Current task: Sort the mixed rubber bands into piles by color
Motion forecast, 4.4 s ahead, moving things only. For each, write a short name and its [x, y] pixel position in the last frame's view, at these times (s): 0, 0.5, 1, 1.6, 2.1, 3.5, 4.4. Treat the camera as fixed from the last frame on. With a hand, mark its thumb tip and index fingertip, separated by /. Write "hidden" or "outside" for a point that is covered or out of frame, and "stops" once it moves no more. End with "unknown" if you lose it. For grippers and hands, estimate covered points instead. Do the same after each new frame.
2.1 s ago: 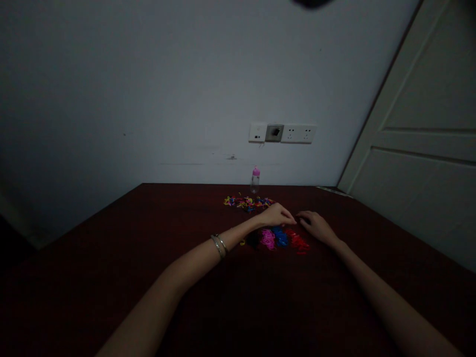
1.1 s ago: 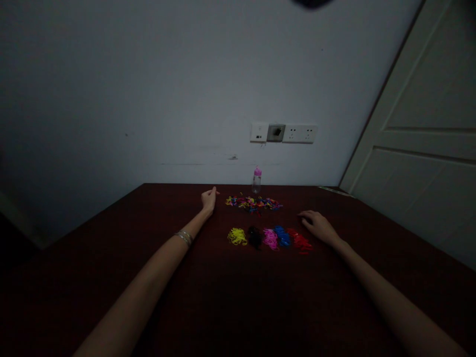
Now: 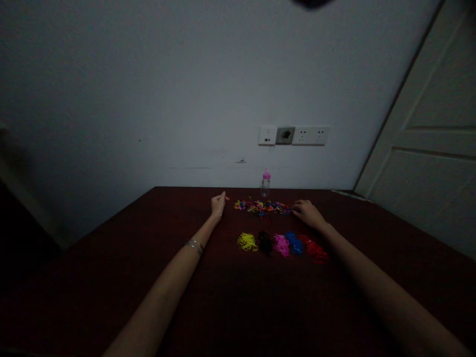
left hand: [224, 192]/[228, 201] [224, 192]/[228, 200] [225, 193]/[229, 201] [226, 197]/[230, 202] [226, 196]/[230, 202] [238, 202]/[237, 206] [250, 213]/[251, 216]
right hand: [293, 211]/[291, 210] [295, 207]/[292, 208] [291, 207]/[288, 208] [292, 211]/[288, 213] [291, 209]/[286, 209] [294, 215]/[292, 217] [306, 214]/[303, 214]

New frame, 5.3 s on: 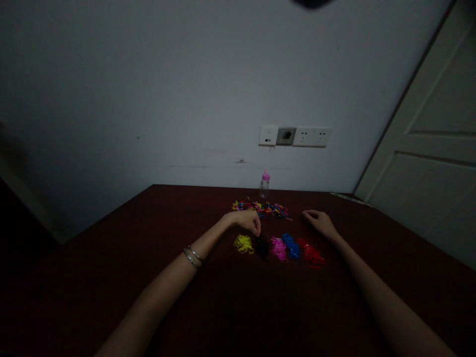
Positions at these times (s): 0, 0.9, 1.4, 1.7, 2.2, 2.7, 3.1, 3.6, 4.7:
pink rubber band: [289, 219] [289, 219] [289, 219] [290, 219] [285, 216] [277, 226] [276, 234] hidden hidden
left hand: [256, 236]/[259, 238] [240, 206]/[238, 212] [240, 206]/[237, 213] [240, 206]/[238, 213] [240, 206]/[237, 213] [239, 205]/[236, 212] [239, 205]/[236, 213] [231, 205]/[232, 205] [233, 208]/[232, 207]
right hand: [304, 214]/[301, 215] [294, 220]/[288, 213] [294, 219]/[288, 214] [295, 219]/[288, 214] [287, 215]/[284, 211] [283, 226]/[277, 224] [280, 233]/[273, 229] [293, 215]/[291, 216] [292, 218]/[288, 219]

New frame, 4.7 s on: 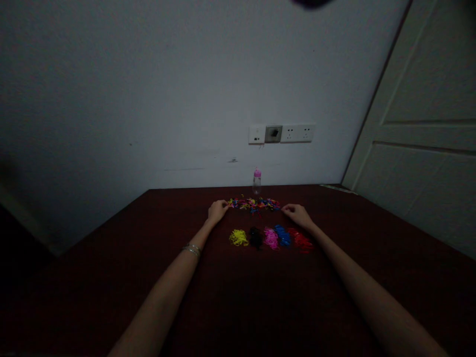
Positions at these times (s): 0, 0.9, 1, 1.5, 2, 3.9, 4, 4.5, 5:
right hand: [285, 211]/[282, 212] [284, 211]/[282, 212] [284, 211]/[281, 212] [284, 211]/[281, 211] [284, 211]/[281, 212] [284, 211]/[280, 212] [284, 210]/[280, 212] [271, 213]/[267, 210] [264, 216]/[262, 214]

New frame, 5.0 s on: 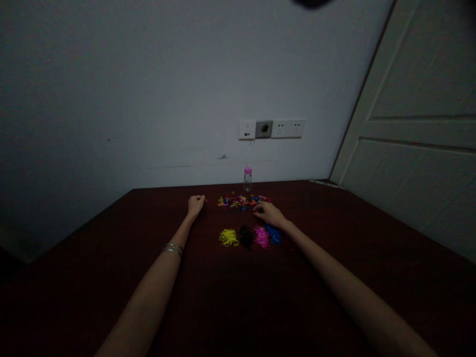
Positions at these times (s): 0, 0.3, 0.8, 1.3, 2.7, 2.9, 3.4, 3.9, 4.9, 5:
black rubber band: [254, 212] [255, 212] [254, 209] [245, 227] hidden hidden hidden hidden hidden hidden
red rubber band: hidden hidden hidden hidden [249, 220] [258, 210] [283, 225] hidden hidden hidden
left hand: [203, 197]/[206, 201] [204, 197]/[207, 201] [203, 197]/[206, 201] [204, 197]/[206, 201] [205, 197]/[207, 202] [204, 197]/[207, 201] [204, 195]/[207, 200] [239, 206]/[240, 207] [248, 212]/[248, 215] [247, 212]/[248, 215]
right hand: [255, 214]/[253, 212] [256, 213]/[255, 212] [256, 209]/[256, 210] [247, 225]/[246, 226] [250, 218]/[250, 221] [259, 208]/[260, 211] [287, 224]/[285, 226] [278, 204]/[280, 208] [282, 201]/[284, 208] [282, 202]/[283, 207]

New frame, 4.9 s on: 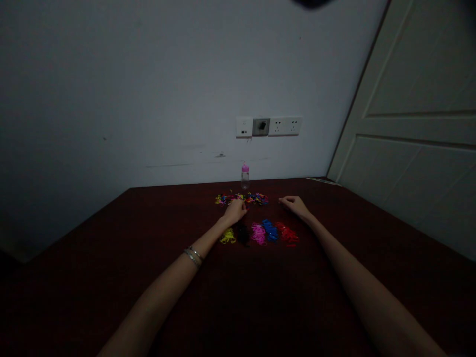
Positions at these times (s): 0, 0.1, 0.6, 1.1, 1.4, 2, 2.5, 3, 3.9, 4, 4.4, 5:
blue rubber band: [245, 212] [245, 212] [272, 222] [276, 221] hidden hidden hidden hidden hidden hidden hidden hidden
blue rubber band: hidden hidden hidden hidden hidden hidden hidden [267, 202] [268, 216] [266, 221] hidden hidden
left hand: [246, 211]/[246, 213] [244, 210]/[246, 213] [269, 220]/[272, 223] [276, 221]/[278, 220] [235, 197]/[237, 196] [213, 200]/[215, 200] [214, 201]/[217, 200] [215, 201]/[217, 200] [215, 201]/[217, 200] [215, 201]/[217, 201] [219, 202]/[220, 201] [241, 210]/[241, 210]
right hand: [279, 199]/[281, 205] [280, 199]/[281, 205] [279, 199]/[280, 205] [280, 200]/[280, 206] [280, 200]/[281, 206] [277, 204]/[275, 204] [271, 204]/[266, 202] [269, 203]/[265, 202] [271, 215]/[268, 215] [272, 221]/[267, 220] [274, 209]/[272, 208] [277, 205]/[276, 205]

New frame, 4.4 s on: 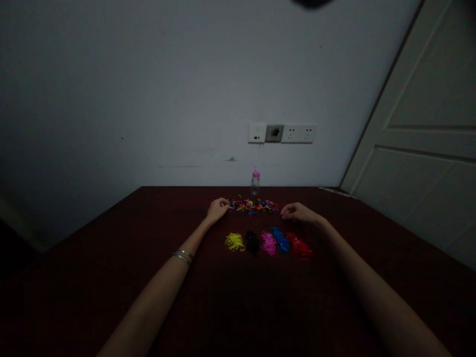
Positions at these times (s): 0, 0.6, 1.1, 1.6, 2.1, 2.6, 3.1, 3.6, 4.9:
blue rubber band: [251, 214] [251, 214] [250, 213] [254, 215] [274, 228] hidden hidden hidden hidden
blue rubber band: hidden hidden hidden hidden hidden hidden [276, 212] [276, 212] [279, 229]
left hand: [227, 206]/[228, 205] [249, 215]/[250, 216] [246, 213]/[249, 215] [252, 213]/[255, 216] [271, 227]/[274, 228] [231, 202]/[232, 202] [216, 199]/[216, 200] stops
right hand: [284, 218]/[282, 216] [287, 213]/[285, 213] [287, 213]/[285, 213] [287, 214]/[285, 213] [287, 214]/[285, 213] [287, 214]/[284, 213] [278, 214]/[278, 212] [277, 213]/[277, 214] [282, 230]/[281, 230]

